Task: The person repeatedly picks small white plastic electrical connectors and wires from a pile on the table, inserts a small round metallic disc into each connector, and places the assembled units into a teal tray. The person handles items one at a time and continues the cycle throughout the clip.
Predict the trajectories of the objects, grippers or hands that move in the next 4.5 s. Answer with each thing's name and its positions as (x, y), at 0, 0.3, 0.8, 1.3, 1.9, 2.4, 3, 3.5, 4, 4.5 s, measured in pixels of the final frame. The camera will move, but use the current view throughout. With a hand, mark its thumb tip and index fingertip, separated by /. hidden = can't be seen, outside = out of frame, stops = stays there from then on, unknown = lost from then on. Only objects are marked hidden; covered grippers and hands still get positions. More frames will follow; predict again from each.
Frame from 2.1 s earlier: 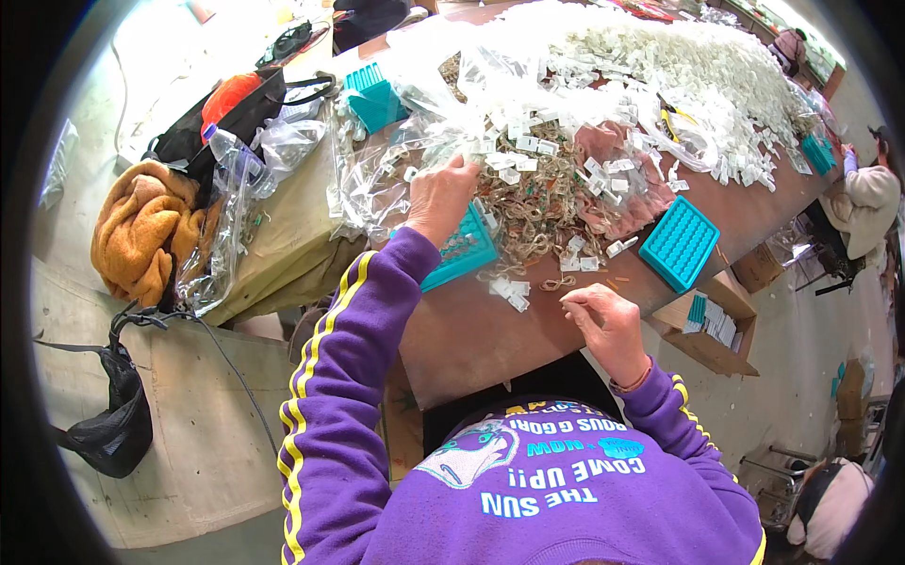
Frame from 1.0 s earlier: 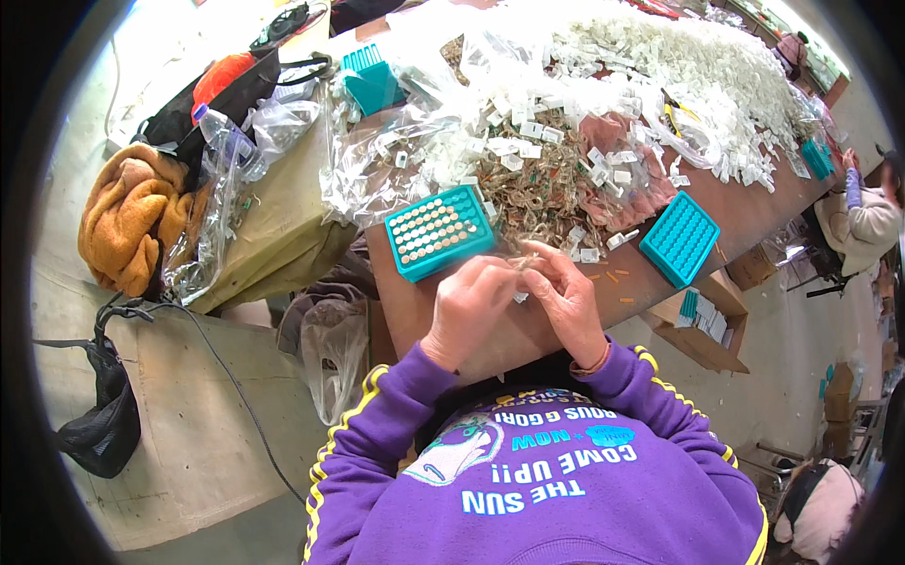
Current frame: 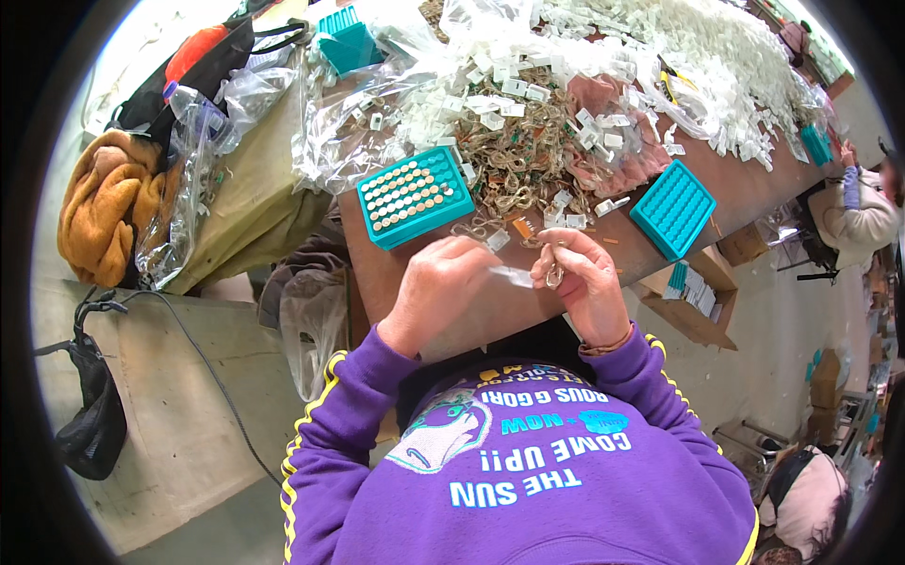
white hinged plastic connector: (511, 275) (501, 288) (418, 279) (415, 289) (440, 275) (444, 269) (460, 286) (454, 282) (465, 286) (465, 284)
coiled LED wire with small circuit board: (554, 273) (533, 284) (522, 296) (515, 291) (524, 292) (520, 306) (523, 342) (519, 326) stops
left hand: (478, 271)/(486, 264) (498, 276)/(502, 248) (465, 260)/(480, 245) (474, 266)/(475, 252) (476, 274)/(486, 250) (487, 285)/(475, 269) (493, 293)/(486, 285) (487, 282)/(484, 277) stops
right hand: (563, 248)/(540, 234) (540, 258)/(518, 244) (521, 268)/(501, 261) (523, 273)/(520, 252) (516, 261)/(509, 258) (497, 277)/(491, 278) (499, 292)/(511, 292) (502, 285)/(499, 288) (507, 286)/(500, 293) (510, 284)/(503, 293)

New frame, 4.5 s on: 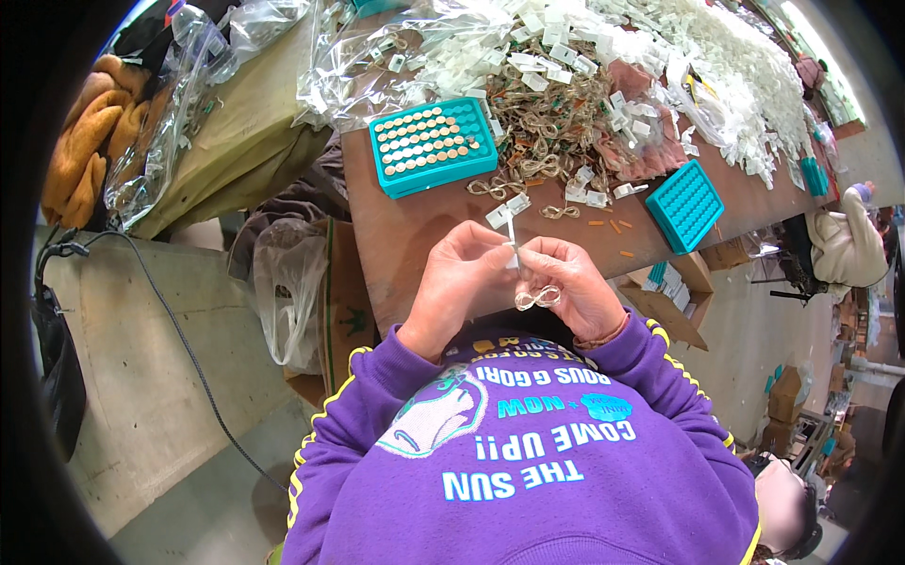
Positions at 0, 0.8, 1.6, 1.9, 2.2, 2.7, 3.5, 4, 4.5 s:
white hinged plastic connector: (512, 243) (509, 249) (486, 218) (487, 227) (492, 224) (507, 213) (519, 198) (519, 200) (512, 194)
coiled LED wire with small circuit board: (536, 297) (539, 306) (527, 291) (522, 286) (518, 280) (535, 270) (578, 227) (536, 241) (545, 243)
left hand: (506, 247)/(503, 247) (505, 253)/(497, 255) (482, 225)/(472, 225) (484, 232)/(470, 230) (492, 231)/(477, 229) (495, 215)/(489, 218) (517, 193)/(514, 203) (516, 196)/(517, 208) (518, 207)/(502, 203)
right hand: (529, 251)/(519, 260) (530, 261)/(519, 268) (501, 256)/(496, 253) (510, 252)/(504, 254) (508, 259)/(505, 263) (532, 226)/(521, 232) (540, 223)/(546, 214) (528, 216)/(536, 214) (538, 224)/(543, 220)

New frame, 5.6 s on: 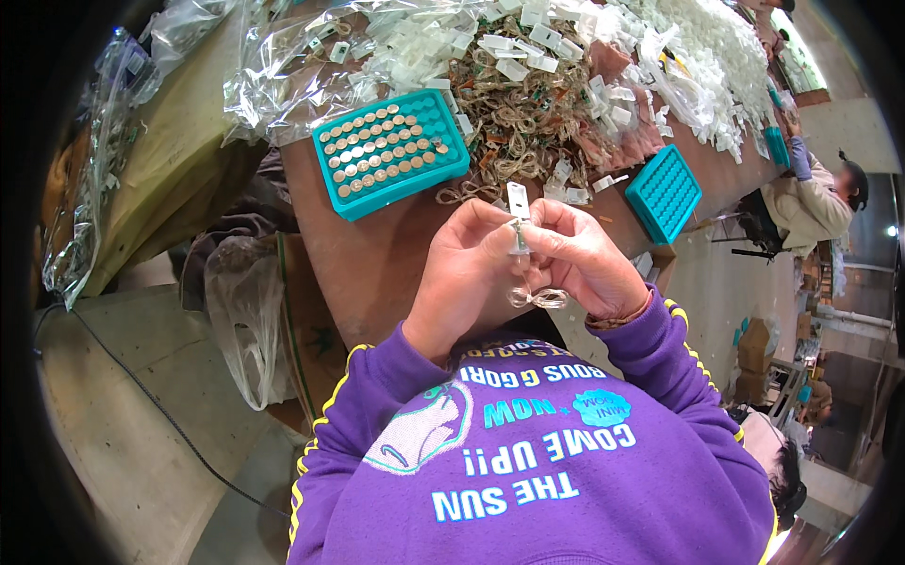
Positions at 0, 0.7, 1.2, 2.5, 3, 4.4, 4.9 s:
white hinged plastic connector: (519, 222) (506, 209) (498, 210) (416, 199) (424, 197) (426, 194) (435, 201)
coiled LED wire with small circuit board: (537, 297) (543, 276) hidden (441, 269) (453, 264) (455, 262) (453, 270)
small round metal button cell: (443, 148) (443, 148) (443, 148) (436, 139) (447, 126) (425, 203) hidden
left hand: (509, 224)/(509, 225) (502, 220)/(493, 217) (508, 225)/(490, 222) (403, 207)/(407, 207) (411, 209)/(420, 205) (417, 210)/(423, 200) (423, 212)/(431, 201)
right hand: (528, 228)/(534, 235) (539, 217)/(535, 225) (525, 246)/(525, 244) (449, 139)/(446, 123) (453, 132)/(450, 119) (441, 206)/(438, 200) (453, 203)/(439, 190)

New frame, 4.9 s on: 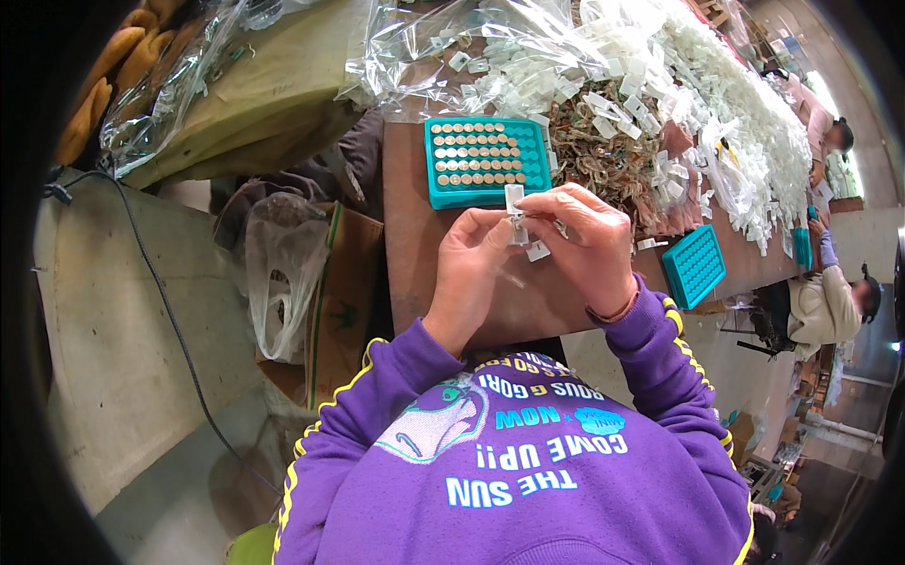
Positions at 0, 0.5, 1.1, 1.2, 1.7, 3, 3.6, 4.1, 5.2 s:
white hinged plastic connector: (516, 215) (507, 208) (512, 210) (512, 211) (506, 207) (537, 274) (517, 245) (506, 235) (536, 249)
coiled LED wire with small circuit board: (512, 278) (513, 277) (509, 278) (509, 277) (504, 282) (530, 307) (529, 293) (522, 282) (525, 302)
left hand: (502, 221)/(508, 215) (492, 215)/(500, 213) (498, 217)/(502, 213) (500, 219)/(504, 215) (492, 220)/(500, 218) (516, 257)/(542, 251) (502, 243)/(512, 225) (491, 238)/(498, 218) (520, 241)/(535, 230)
right hand: (532, 221)/(526, 206) (538, 186)/(539, 154) (524, 214)/(521, 181) (521, 218)/(519, 186) (521, 244)/(513, 225) (542, 282)/(545, 264) (646, 278)/(649, 269) (665, 209)/(667, 207) (554, 240)/(555, 239)

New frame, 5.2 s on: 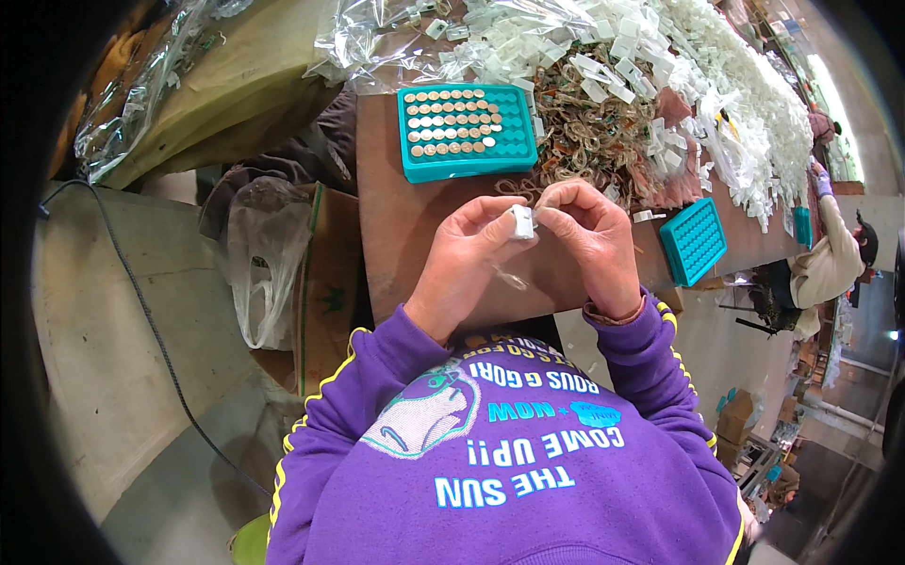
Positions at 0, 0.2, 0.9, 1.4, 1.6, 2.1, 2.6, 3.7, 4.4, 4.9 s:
white hinged plastic connector: hidden hidden hidden hidden hidden hidden hidden (577, 76) (510, 246) (492, 217)
coiled LED wire with small circuit board: hidden hidden hidden hidden hidden hidden hidden hidden (649, 211) (574, 273)
left hand: (504, 214)/(520, 202) (510, 216)/(525, 204) (515, 218)/(529, 209) (516, 220)/(529, 211) (517, 224)/(531, 218) (517, 225)/(531, 218) (504, 91)/(526, 49) (585, 63)/(593, 27) (508, 211)/(533, 200) (535, 215)/(548, 203)
right hand: (541, 213)/(542, 211) (544, 220)/(548, 213) (542, 227)/(545, 222) (546, 232)/(550, 225) (550, 232)/(549, 228) (541, 241)/(543, 236) (563, 268)/(567, 261) (646, 171)/(655, 162) (657, 201)/(655, 176) (587, 257)/(567, 231)

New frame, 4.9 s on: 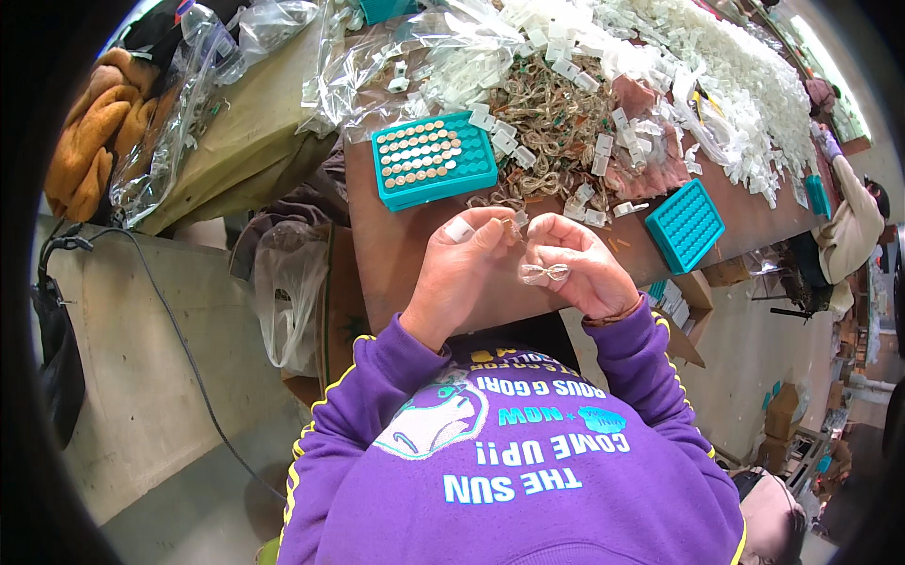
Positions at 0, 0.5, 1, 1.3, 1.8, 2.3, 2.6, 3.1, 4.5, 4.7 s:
white hinged plastic connector: (460, 230) (456, 237) (453, 238) (464, 244) (468, 245) (469, 248) (467, 244) (476, 249) (493, 256) (511, 268)
coiled LED wire with small circuit board: (543, 271) (531, 264) (524, 262) (521, 259) (534, 268) (540, 281) (549, 256) (522, 259) (520, 331) (510, 355)
left hand: (495, 222)/(512, 210) (494, 230)/(502, 216) (495, 232)/(503, 218) (510, 244)/(517, 231) (513, 247)/(516, 232) (515, 251)/(516, 235) (515, 245)/(509, 235) (504, 241)/(509, 256) (500, 284)/(486, 269) (508, 296)/(495, 279)
right hand: (551, 253)/(531, 232) (544, 244)/(521, 240) (550, 257)/(546, 240) (528, 257)/(521, 260) (540, 266)/(533, 262) (534, 241)/(525, 234) (529, 256)/(536, 232) (540, 263)/(532, 251) (513, 285)/(513, 283) (509, 290)/(505, 284)

